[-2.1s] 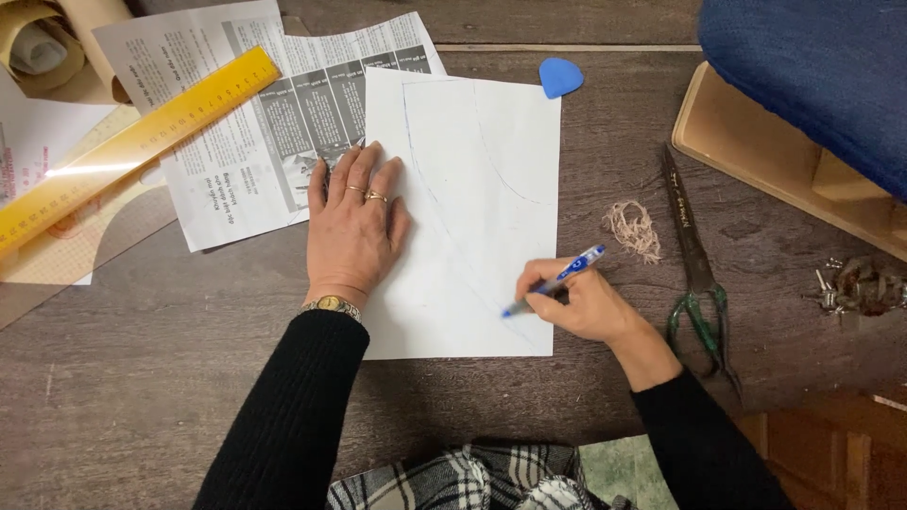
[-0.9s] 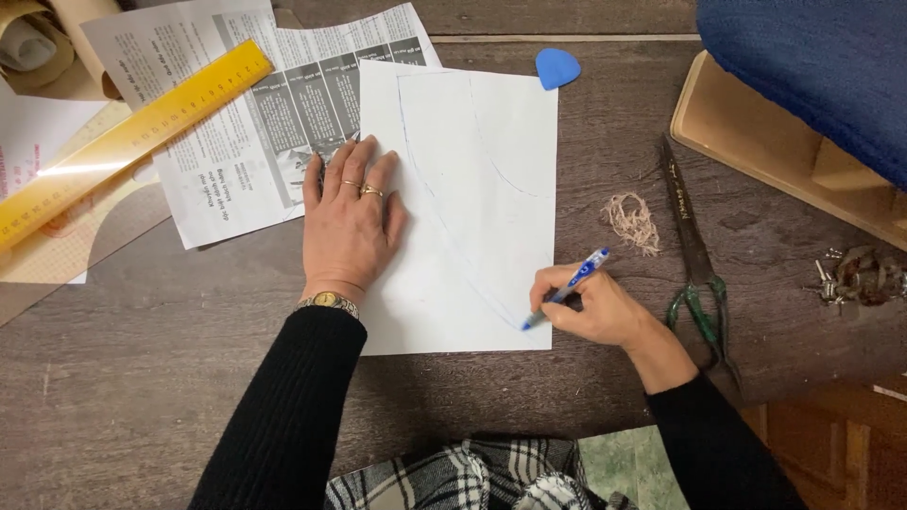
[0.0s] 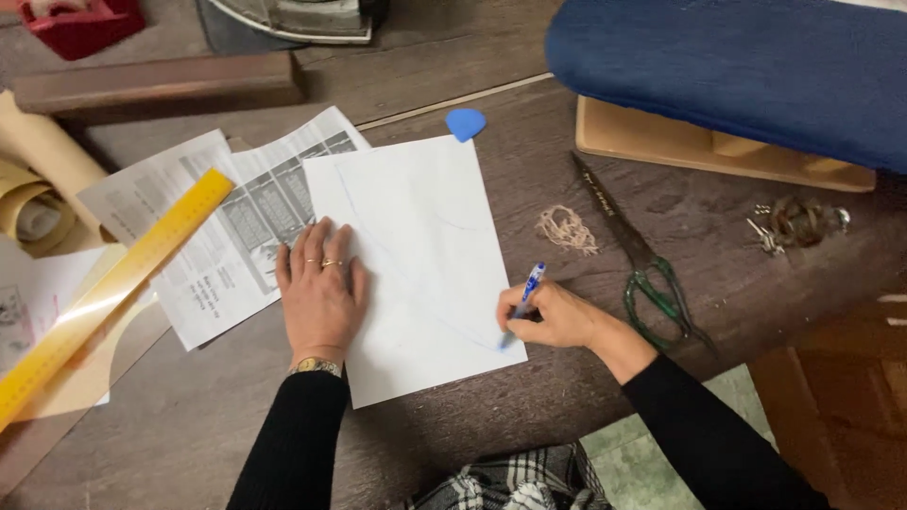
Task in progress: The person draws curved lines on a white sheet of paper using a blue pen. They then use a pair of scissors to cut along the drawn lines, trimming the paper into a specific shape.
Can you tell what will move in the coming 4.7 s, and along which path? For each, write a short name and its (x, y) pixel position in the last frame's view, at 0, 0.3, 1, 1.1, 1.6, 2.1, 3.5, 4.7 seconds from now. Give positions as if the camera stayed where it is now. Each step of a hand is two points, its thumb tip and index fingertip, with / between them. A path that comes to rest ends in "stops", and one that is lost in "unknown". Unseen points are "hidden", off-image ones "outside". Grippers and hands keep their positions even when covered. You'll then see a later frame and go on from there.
blue ballpoint pen: (523, 305) (525, 308) (526, 307) (529, 309) (530, 313) (531, 312) (436, 242) (413, 217)
right hand: (511, 329)/(509, 332) (516, 331)/(511, 334) (521, 332)/(515, 335) (526, 335)/(523, 339) (526, 336)/(524, 342) (525, 334)/(523, 340) (418, 244)/(410, 238) (394, 227)/(387, 222)

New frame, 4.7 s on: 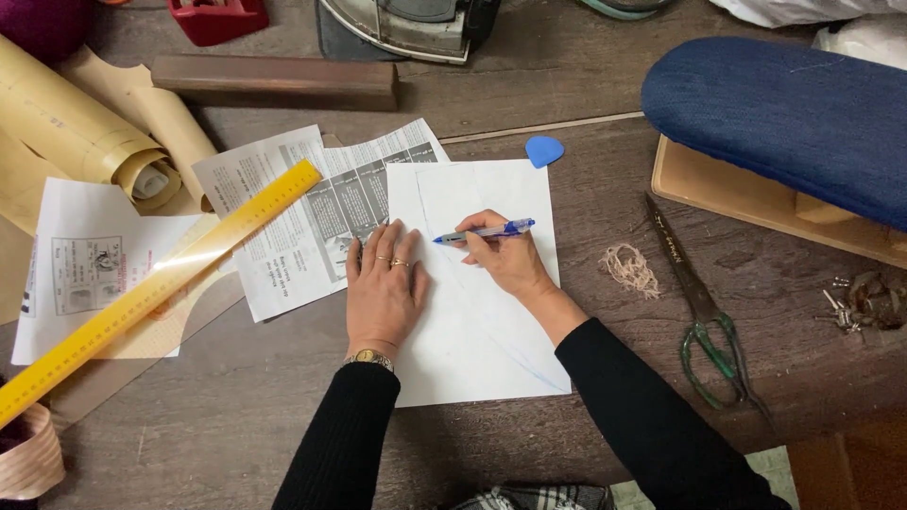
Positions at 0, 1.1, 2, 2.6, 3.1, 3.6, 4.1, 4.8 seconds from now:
blue ballpoint pen: (483, 232) (485, 233) (487, 238) (493, 248) (498, 255) (504, 265) (506, 268) (525, 289)
right hand: (464, 238)/(457, 233) (466, 240)/(460, 235) (469, 244)/(463, 243) (476, 256)/(468, 257) (480, 265)/(471, 266) (484, 273)/(476, 272) (486, 275)/(478, 273) (510, 301)/(502, 303)

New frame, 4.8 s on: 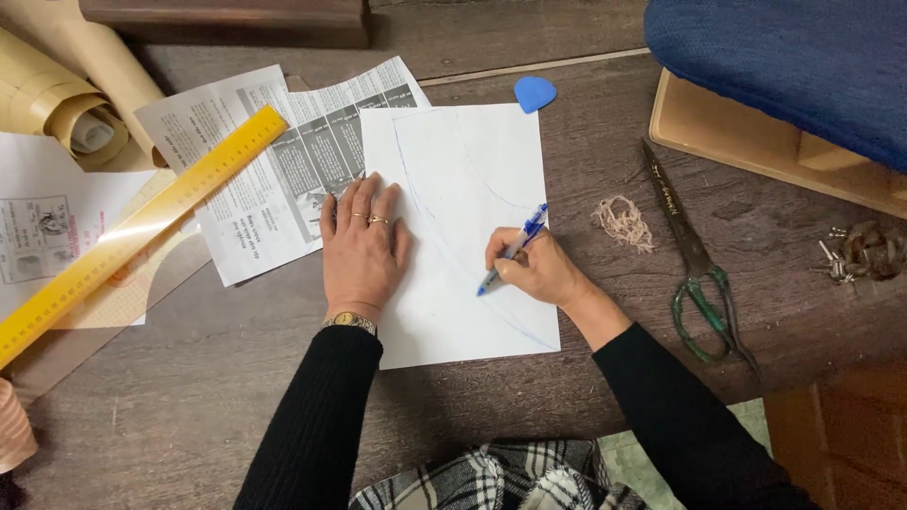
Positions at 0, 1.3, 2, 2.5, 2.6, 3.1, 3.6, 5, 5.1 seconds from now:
blue ballpoint pen: (513, 249) (521, 254) (525, 258) (529, 263) (533, 266) (537, 272) (541, 278) (549, 280) (551, 283)
right hand: (498, 263)/(490, 265) (502, 266)/(494, 266) (503, 270)/(497, 268) (509, 276)/(501, 276) (516, 281)/(509, 281) (526, 289)/(519, 291) (531, 294)/(526, 300) (537, 299)/(532, 305) (538, 301)/(536, 307)

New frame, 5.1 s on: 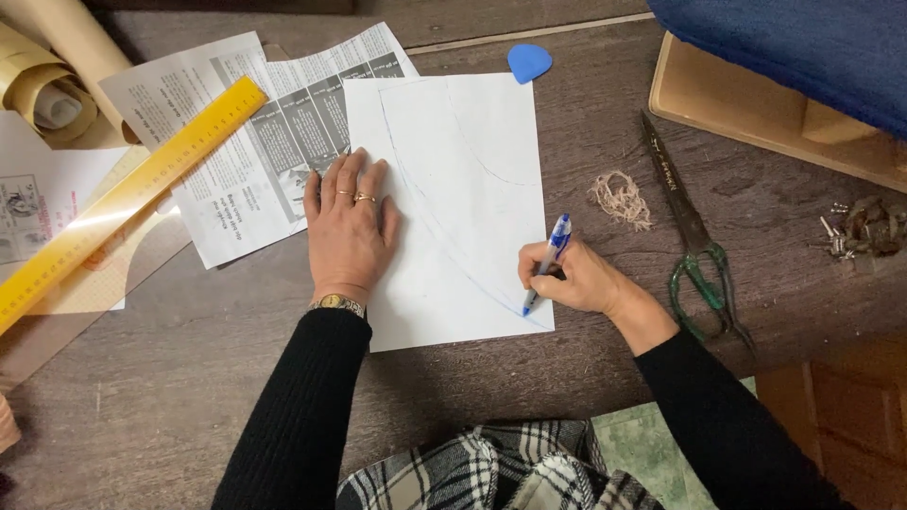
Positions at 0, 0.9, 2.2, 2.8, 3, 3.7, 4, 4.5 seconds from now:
right hand: (532, 283)/(531, 290) (544, 294)/(543, 299) (543, 295)/(545, 302) (548, 296)/(550, 304) stops

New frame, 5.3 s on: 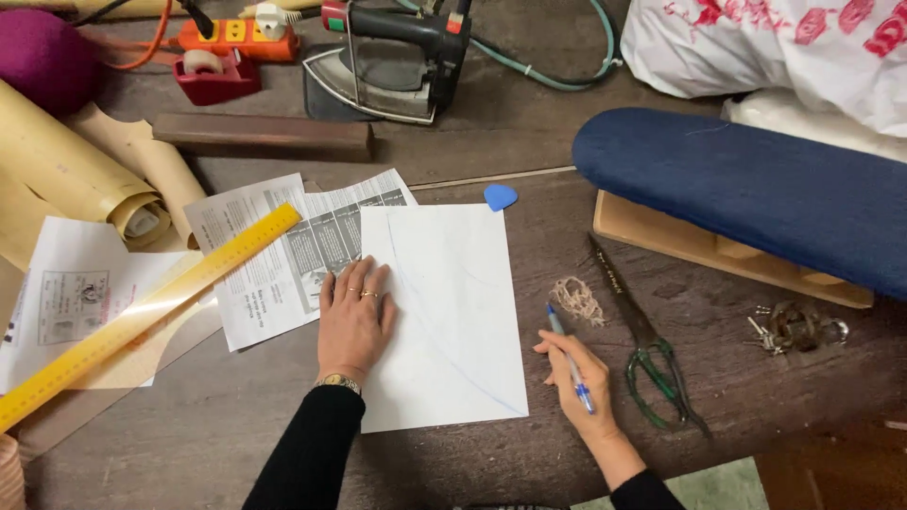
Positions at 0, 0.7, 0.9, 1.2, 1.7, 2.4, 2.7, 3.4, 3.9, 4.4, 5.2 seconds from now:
blue ballpoint pen: (570, 357) (565, 356) (564, 360) (552, 367) (548, 367) (554, 303) (546, 296) (546, 279) (549, 275) (539, 281) (539, 281)
white sheet of paper with blue curved lines: (438, 313) (438, 313) (438, 313) (438, 313) (438, 313) (436, 311) (436, 311) (433, 310) (435, 311) (436, 315) (407, 391)
left hand: (388, 296)/(384, 268) (370, 302)/(359, 271) (339, 339)/(335, 316) (348, 378)/(348, 363) (377, 383)/(379, 386) (373, 375)/(377, 388) (372, 375)/(378, 387) (373, 375)/(377, 387) (373, 375)/(378, 387) (383, 389)/(388, 380) (348, 307)/(355, 301)
right hand: (555, 354)/(540, 334) (549, 352)/(536, 331) (546, 354)/(534, 334) (535, 363)/(526, 345) (544, 369)/(528, 345) (555, 319)/(537, 282) (552, 295)/(527, 280) (534, 283)/(526, 272) (538, 278)/(533, 266) (617, 308)/(619, 289) (660, 384)/(674, 334)

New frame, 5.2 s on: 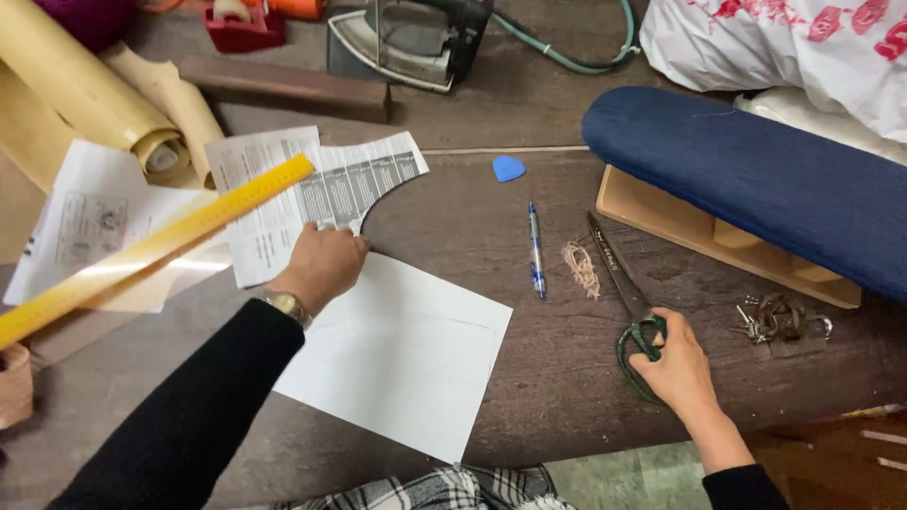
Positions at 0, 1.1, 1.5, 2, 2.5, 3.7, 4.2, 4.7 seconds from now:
white sheet of paper with blue curved lines: (398, 351) (384, 349) stops
large scissors with green handles: (639, 309) (638, 358) (607, 348) (599, 355) (604, 352) (594, 351) (594, 350) (574, 346)
left hand: (349, 258)/(356, 255) (384, 366)/(348, 345) stops
right hand: (641, 356)/(659, 311) (669, 357)/(648, 385) (621, 354)/(609, 372) (607, 366)/(608, 377) (615, 363)/(611, 374) (600, 367)/(620, 376) (601, 368)/(623, 374) (572, 358)/(566, 365)

